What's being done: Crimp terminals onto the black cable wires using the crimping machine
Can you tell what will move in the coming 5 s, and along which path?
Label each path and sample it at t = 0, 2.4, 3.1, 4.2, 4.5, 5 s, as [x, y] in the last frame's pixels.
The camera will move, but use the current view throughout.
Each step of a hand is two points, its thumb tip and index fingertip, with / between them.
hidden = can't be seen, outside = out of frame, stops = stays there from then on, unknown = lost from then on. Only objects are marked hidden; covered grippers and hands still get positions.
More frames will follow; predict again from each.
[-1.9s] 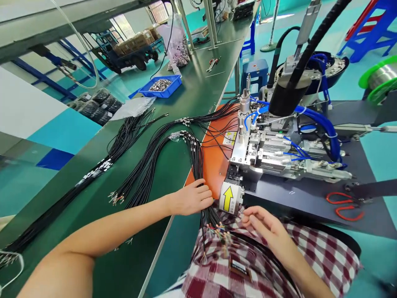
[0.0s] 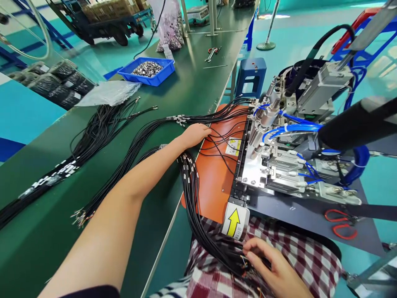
black cable with stripped coloured wires: hidden hidden hidden [238, 242] [256, 238] [251, 221]
black cable bundle with metal terminals: [179, 119] [187, 123] stops
left hand: [208, 135]/[210, 137] [199, 172]/[203, 175] [221, 257]/[225, 257] [223, 240]/[227, 235] [257, 242]/[257, 245] [254, 224]/[254, 230]
right hand: [249, 252]/[245, 254] [246, 263]/[243, 256] [260, 253]/[252, 253] [265, 246]/[260, 244] [278, 240]/[270, 232] [261, 223]/[257, 224]

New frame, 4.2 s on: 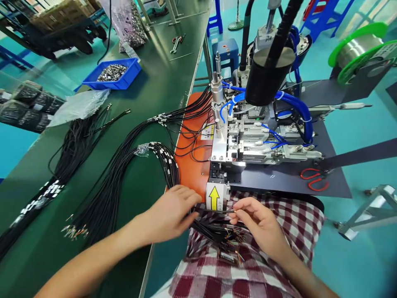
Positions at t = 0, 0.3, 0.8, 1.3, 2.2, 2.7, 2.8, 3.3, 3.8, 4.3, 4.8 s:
black cable with stripped coloured wires: [214, 211] [228, 204] [222, 191] [221, 186] [223, 187] [222, 192] [223, 192] [226, 199] [224, 192] stops
left hand: [200, 213]/[204, 208] [227, 206]/[229, 209] [223, 192]/[226, 197] [223, 189]/[230, 182] [224, 185]/[224, 186] [224, 191]/[222, 192] [225, 193]/[222, 192] [228, 200]/[226, 199] [226, 190]/[223, 194] stops
right hand: [237, 209]/[234, 209] [245, 201]/[241, 197] [230, 190]/[229, 193] [225, 189]/[226, 194] [230, 187]/[229, 191] [229, 188]/[227, 193] [229, 189]/[227, 194] [230, 192]/[230, 198] [231, 191]/[230, 195] [229, 193]/[231, 200] [227, 194]/[227, 196]

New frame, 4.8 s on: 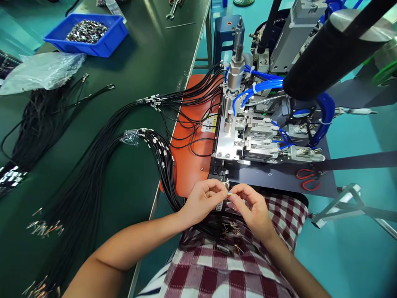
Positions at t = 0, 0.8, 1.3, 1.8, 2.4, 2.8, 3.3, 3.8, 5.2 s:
black cable with stripped coloured wires: [226, 193] [226, 194] [227, 193] [228, 192] [225, 177] [224, 172] stops
left hand: [232, 192]/[225, 198] [230, 190]/[224, 196] [231, 191]/[225, 197] [227, 194]/[230, 193] [214, 182]/[223, 175] [216, 177]/[223, 172] stops
right hand: [231, 195]/[230, 196] [230, 197]/[231, 201] [232, 194]/[231, 197] [237, 188]/[240, 198] [231, 174]/[232, 182] [229, 169]/[231, 176] stops

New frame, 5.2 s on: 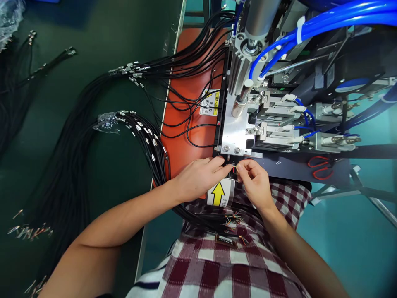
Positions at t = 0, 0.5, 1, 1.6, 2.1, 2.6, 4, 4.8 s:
black cable with stripped coloured wires: [231, 166] [231, 166] [231, 167] [239, 188] [240, 189] [241, 191] [240, 194] [236, 191]
left hand: [218, 171]/[229, 164] [216, 174]/[230, 165] [218, 173]/[230, 165] [238, 191]/[245, 190] [249, 191]/[240, 190] [251, 196]/[244, 191] [249, 194]/[241, 201] [245, 189]/[235, 192]
right hand: [237, 164]/[238, 170] [239, 166]/[238, 170] [237, 166]/[237, 170] [245, 191]/[245, 194] [246, 189]/[244, 189] [240, 188]/[239, 190] [247, 196]/[246, 202] [237, 194]/[237, 198]

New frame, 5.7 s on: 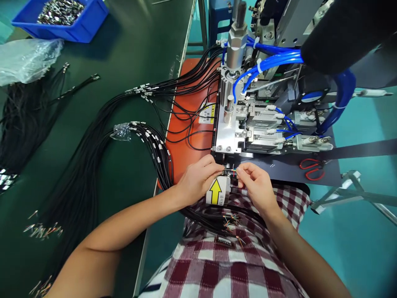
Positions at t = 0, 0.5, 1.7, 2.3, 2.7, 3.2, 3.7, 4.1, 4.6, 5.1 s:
right hand: [236, 169]/[238, 175] [230, 164]/[232, 169] [231, 164]/[232, 168] [232, 165]/[232, 168] stops

